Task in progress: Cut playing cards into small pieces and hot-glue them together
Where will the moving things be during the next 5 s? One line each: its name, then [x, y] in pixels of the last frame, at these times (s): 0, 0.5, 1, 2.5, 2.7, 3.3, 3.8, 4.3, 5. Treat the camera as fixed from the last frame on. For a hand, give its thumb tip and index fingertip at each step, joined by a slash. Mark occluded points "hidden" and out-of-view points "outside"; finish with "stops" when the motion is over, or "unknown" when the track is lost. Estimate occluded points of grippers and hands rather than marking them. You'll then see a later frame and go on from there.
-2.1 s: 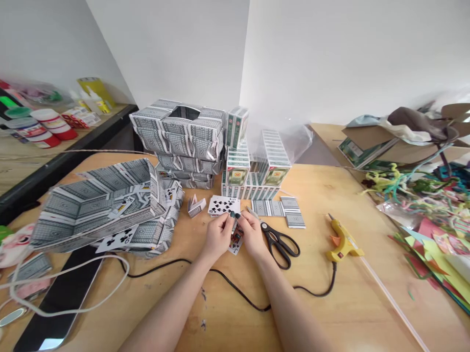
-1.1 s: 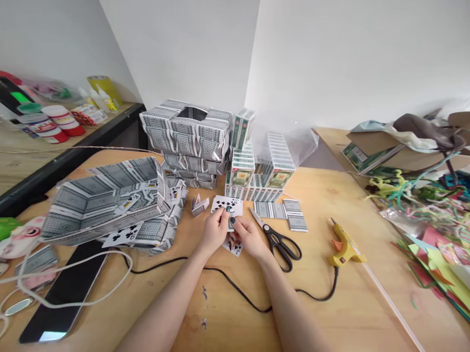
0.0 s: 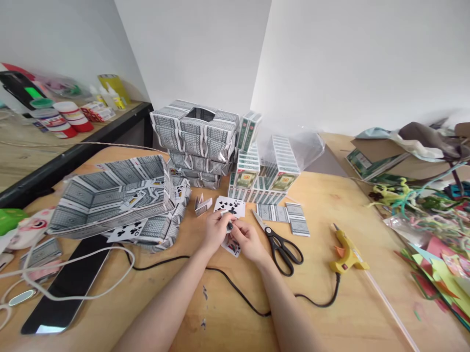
creased face card: [230, 224] [231, 219] [233, 220] [239, 216] [239, 216] [234, 205] [232, 207] [236, 211] [236, 211]
black scissors: [279, 245] [279, 245] [279, 245] [275, 245] [274, 252] [276, 270] [247, 259] stops
left hand: [231, 215]/[234, 222] [227, 206]/[235, 213] [227, 206]/[228, 219] [237, 217]/[232, 226] [237, 216]/[232, 226] [232, 211]/[228, 220] [224, 208]/[225, 214] [232, 213]/[231, 220] [231, 212]/[230, 221]
right hand: [232, 225]/[235, 239] [237, 221]/[237, 232] [241, 218]/[236, 227] [287, 259]/[284, 250] [284, 265]/[287, 256] [268, 277]/[276, 252] [254, 267]/[244, 269] [249, 260]/[244, 254] [250, 257]/[243, 248]

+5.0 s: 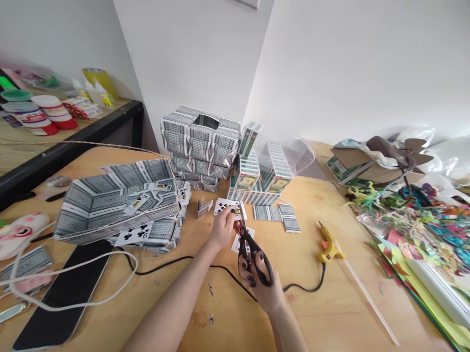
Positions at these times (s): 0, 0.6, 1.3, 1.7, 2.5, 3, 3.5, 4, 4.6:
black scissors: [250, 251] [251, 252] [251, 251] [251, 251] [253, 253] [252, 254] [250, 252] [252, 251] [260, 277]
left hand: [233, 213]/[233, 221] [234, 214]/[233, 222] [235, 214]/[235, 221] [235, 214]/[235, 221] [236, 214]/[236, 222] [235, 214]/[234, 223] [237, 214]/[243, 215] [238, 216]/[243, 222] [233, 211]/[237, 215]
right hand: [255, 252]/[246, 245] [257, 254]/[247, 252] [257, 252]/[247, 252] [256, 254]/[247, 253] [254, 257]/[251, 255] [253, 256]/[250, 253] [249, 255]/[246, 251] [250, 252]/[246, 247] [261, 282]/[253, 272]

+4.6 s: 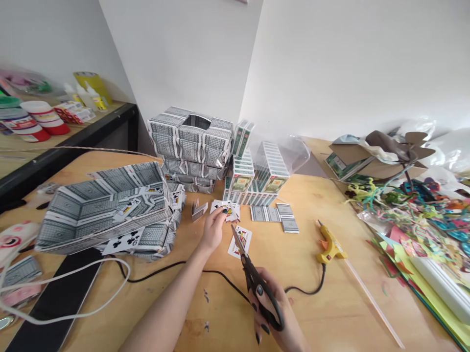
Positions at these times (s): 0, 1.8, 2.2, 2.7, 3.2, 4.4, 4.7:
black scissors: [256, 283] [257, 225] [260, 226] [256, 228] [261, 218] [269, 224] [269, 224]
yellow hot glue gun: [330, 244] [330, 244] [330, 244] [330, 244] [330, 244] [327, 236] [331, 244]
black-suit face card: [239, 242] [239, 242] [239, 242] [242, 245] [237, 254] stops
left hand: [228, 213]/[232, 217] [118, 192]/[111, 177] [241, 251]/[251, 241] [237, 257]/[247, 233] [240, 260]/[245, 234] [233, 269]/[246, 236] [232, 268]/[247, 237]
right hand: [256, 288]/[250, 277] [263, 237]/[257, 224] [265, 236]/[258, 225] [261, 238]/[259, 223] [274, 235]/[268, 218] [319, 237]/[330, 238] [325, 250]/[328, 261]

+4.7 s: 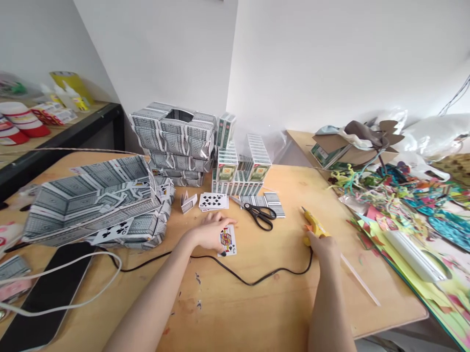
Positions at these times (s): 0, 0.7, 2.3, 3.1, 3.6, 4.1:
yellow hot glue gun: [315, 227] [306, 208] [257, 216] [264, 213] stops
red diamonds playing card: hidden hidden hidden hidden [202, 183] [213, 211]
left hand: [222, 253]/[236, 225] [200, 198]/[199, 190] [195, 202]/[192, 189] [192, 190]/[197, 186] [197, 188]/[200, 191] [206, 215]/[209, 214]
right hand: [309, 231]/[312, 241] [298, 221]/[298, 215] [250, 222]/[246, 224] [255, 220]/[250, 220] [256, 221]/[252, 220] [259, 222]/[254, 222]

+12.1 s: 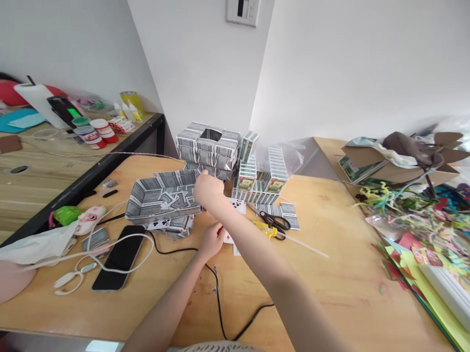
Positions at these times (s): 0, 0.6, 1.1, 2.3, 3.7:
red diamonds playing card: hidden [233, 233] [232, 232] [232, 231] [210, 231]
tray made of playing cards: [164, 195] [280, 210] [306, 216] stops
right hand: [199, 189]/[201, 181] [314, 219]/[311, 227] [337, 219]/[332, 221] [303, 217]/[306, 209] [281, 198]/[274, 198]

